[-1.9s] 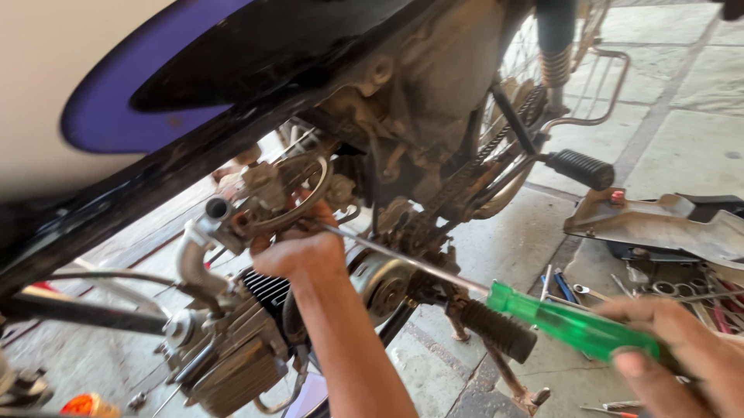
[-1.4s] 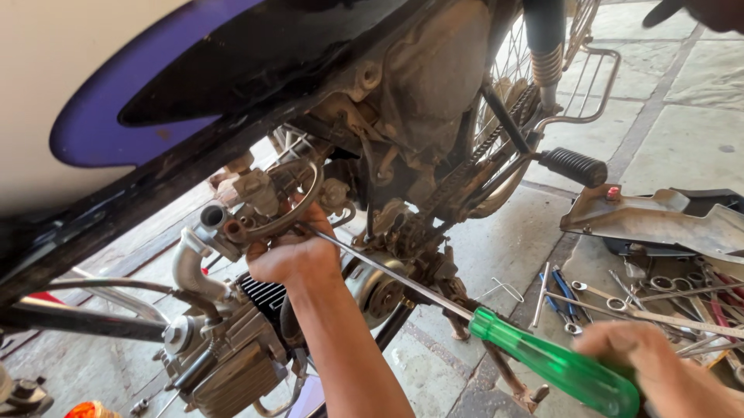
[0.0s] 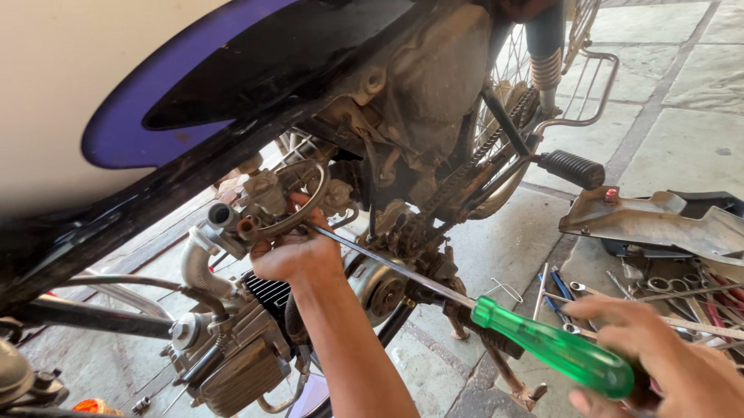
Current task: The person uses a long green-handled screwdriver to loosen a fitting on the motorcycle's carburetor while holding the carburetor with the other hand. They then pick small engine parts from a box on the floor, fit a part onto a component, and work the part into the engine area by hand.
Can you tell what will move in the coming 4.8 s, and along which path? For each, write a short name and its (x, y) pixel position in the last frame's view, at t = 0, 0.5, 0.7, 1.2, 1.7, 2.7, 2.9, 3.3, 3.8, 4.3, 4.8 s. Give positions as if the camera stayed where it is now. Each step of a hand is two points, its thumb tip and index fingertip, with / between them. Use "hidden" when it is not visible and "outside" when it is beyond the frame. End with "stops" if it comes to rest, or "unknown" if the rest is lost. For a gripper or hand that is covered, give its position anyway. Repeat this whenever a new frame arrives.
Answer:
long green-handled screwdriver: (488, 313) (488, 300) (486, 308) (490, 300) (493, 310) (494, 306) (493, 303) (498, 298) (488, 305) (490, 304) (485, 314)
right hand: (585, 387)/(588, 323) (577, 358)/(579, 309) (582, 376)/(574, 307) (579, 364)/(578, 316) (588, 379)/(596, 318) (592, 374)/(592, 314) (586, 362)/(577, 317) (587, 350)/(591, 303) (585, 361)/(584, 307) (590, 350)/(584, 306) (578, 382)/(571, 307)

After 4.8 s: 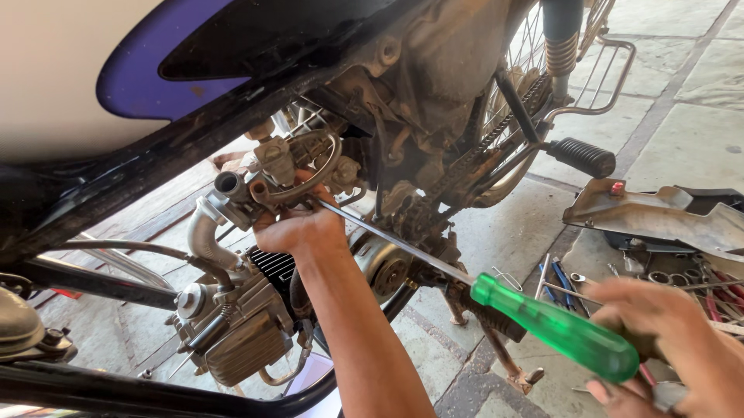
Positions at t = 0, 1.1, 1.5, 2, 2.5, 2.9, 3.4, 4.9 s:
long green-handled screwdriver: (488, 290) (481, 297) (453, 323) (447, 326) (421, 387) (428, 386) (439, 378) (457, 375)
metal carburetor with looped hose: (271, 173) (243, 190) (226, 200) (222, 201) (224, 243) (239, 246) (250, 234) (262, 225)
left hand: (250, 207)/(257, 179) (250, 210)/(260, 177) (242, 218)/(252, 184) (233, 216)/(249, 185) (218, 234)/(246, 206) (241, 239)/(256, 218) (255, 236)/(270, 212) (263, 230)/(282, 202)
right hand: (580, 356)/(576, 284) (571, 356)/(551, 309) (540, 391)/(517, 336) (529, 395)/(508, 337) (445, 383)/(434, 359) (442, 399)/(433, 377) (495, 382)/(459, 376) (511, 396)/(487, 374)

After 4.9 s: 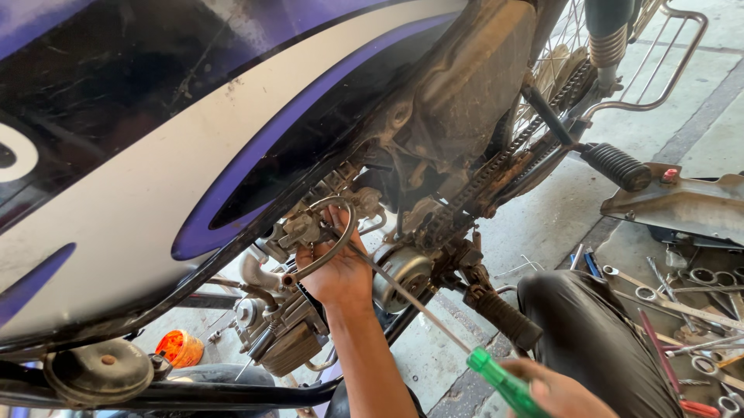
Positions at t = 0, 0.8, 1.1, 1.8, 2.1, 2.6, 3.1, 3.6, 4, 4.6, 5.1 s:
long green-handled screwdriver: (479, 360) (490, 349) (492, 349) (509, 344) (521, 337) (516, 340) (521, 336) (522, 337) (510, 350) stops
metal carburetor with looped hose: (300, 231) (300, 230) (302, 230) (304, 227) (318, 210) (318, 205) (315, 206) (310, 211) (307, 213) (311, 211) (314, 212)
left hand: (301, 235)/(316, 209) (304, 235)/(317, 209) (306, 234)/(319, 210) (309, 232)/(316, 208) (319, 235)/(325, 208) stops
right hand: (528, 384)/(508, 360) (527, 393)/(511, 358) (531, 388)/(521, 346) (555, 396)/(539, 371) (587, 387)/(560, 355) (591, 386)/(554, 384) (588, 365)/(541, 379) (586, 386)/(544, 370) (547, 409)/(548, 356) (556, 401)/(562, 352) (538, 407)/(544, 349)

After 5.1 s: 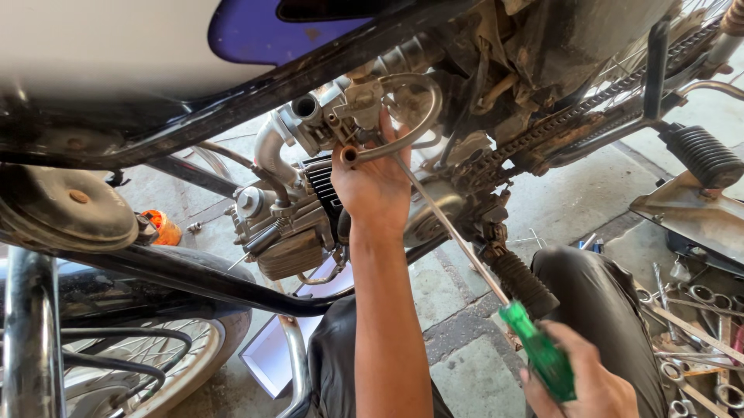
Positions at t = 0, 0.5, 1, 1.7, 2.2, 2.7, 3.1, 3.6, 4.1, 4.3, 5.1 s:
long green-handled screwdriver: (513, 313) (506, 328) (482, 322) (473, 319) (489, 318) (495, 321) (501, 318) (512, 308) (515, 311) (517, 312) (501, 309)
metal carburetor with looped hose: (349, 111) (347, 115) (338, 119) (332, 120) (333, 120) (333, 119) (337, 117) (342, 115) (348, 110) (350, 107) (341, 114)
left hand: (344, 142)/(359, 110) (344, 143)/(357, 115) (331, 143)/(355, 112) (328, 144)/(349, 116) (329, 146)/(349, 114) (329, 142)/(350, 115) (332, 141)/(351, 113) (341, 141)/(353, 110) (345, 144)/(363, 119) (343, 144)/(362, 125) (402, 168)/(404, 162)
right hand: (524, 371)/(548, 321) (527, 378)/(515, 343) (509, 375)/(494, 332) (490, 363)/(488, 324) (511, 369)/(515, 316) (533, 366)/(536, 326) (540, 370)/(531, 337) (533, 359)/(538, 324) (539, 377)/(560, 321) (560, 341)/(534, 315) (529, 360)/(537, 322)

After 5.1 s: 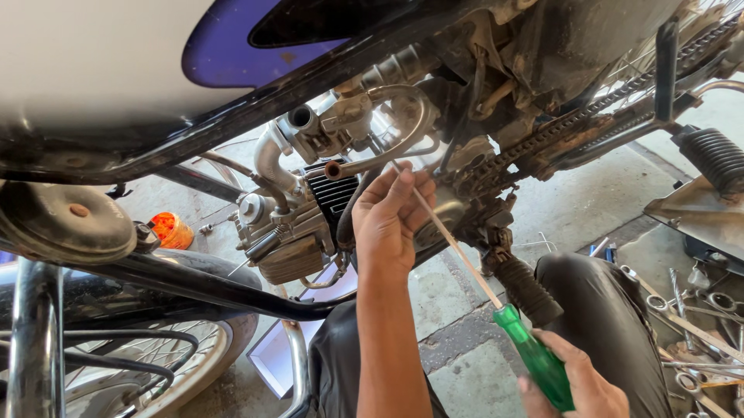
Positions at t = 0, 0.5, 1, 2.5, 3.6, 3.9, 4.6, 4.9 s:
long green-handled screwdriver: (507, 316) (500, 323) (492, 322) (488, 316) (500, 319) (500, 307) (485, 314) (491, 312)
right hand: (534, 369)/(544, 330) (520, 374)/(531, 337) (511, 370)/(521, 329) (505, 368)/(520, 327) (533, 353)/(519, 331) (517, 364)/(507, 324) (500, 358)/(517, 319) (505, 357)/(507, 316)

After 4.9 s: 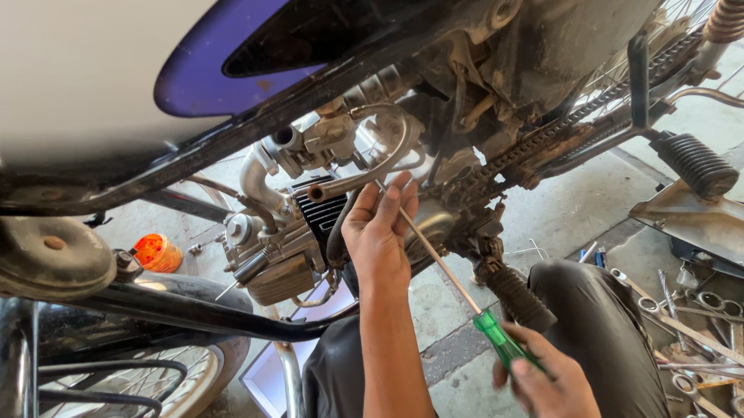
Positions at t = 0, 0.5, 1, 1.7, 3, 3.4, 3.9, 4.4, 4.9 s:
long green-handled screwdriver: (485, 322) (487, 324) (507, 335) (507, 329) (503, 334) (506, 330) (503, 335) (488, 334) (488, 336)
metal carburetor with looped hose: (322, 142) (321, 141) (327, 141) (326, 140) (333, 137) (334, 133) (326, 139) (316, 141) (312, 143)
left hand: (391, 188)/(387, 172) (296, 173)/(313, 153) (299, 155)/(305, 135) (302, 154)/(316, 137) (294, 151)/(311, 123) (296, 149)/(312, 123) (292, 152)/(311, 127) (282, 156)/(304, 124) (281, 156)/(301, 123)
right hand: (501, 367)/(501, 325) (501, 364)/(512, 327) (526, 373)/(531, 327) (522, 372)/(527, 328) (537, 363)/(515, 317) (519, 376)/(530, 324) (520, 372)/(520, 322) (507, 373)/(505, 320) (502, 371)/(499, 317)

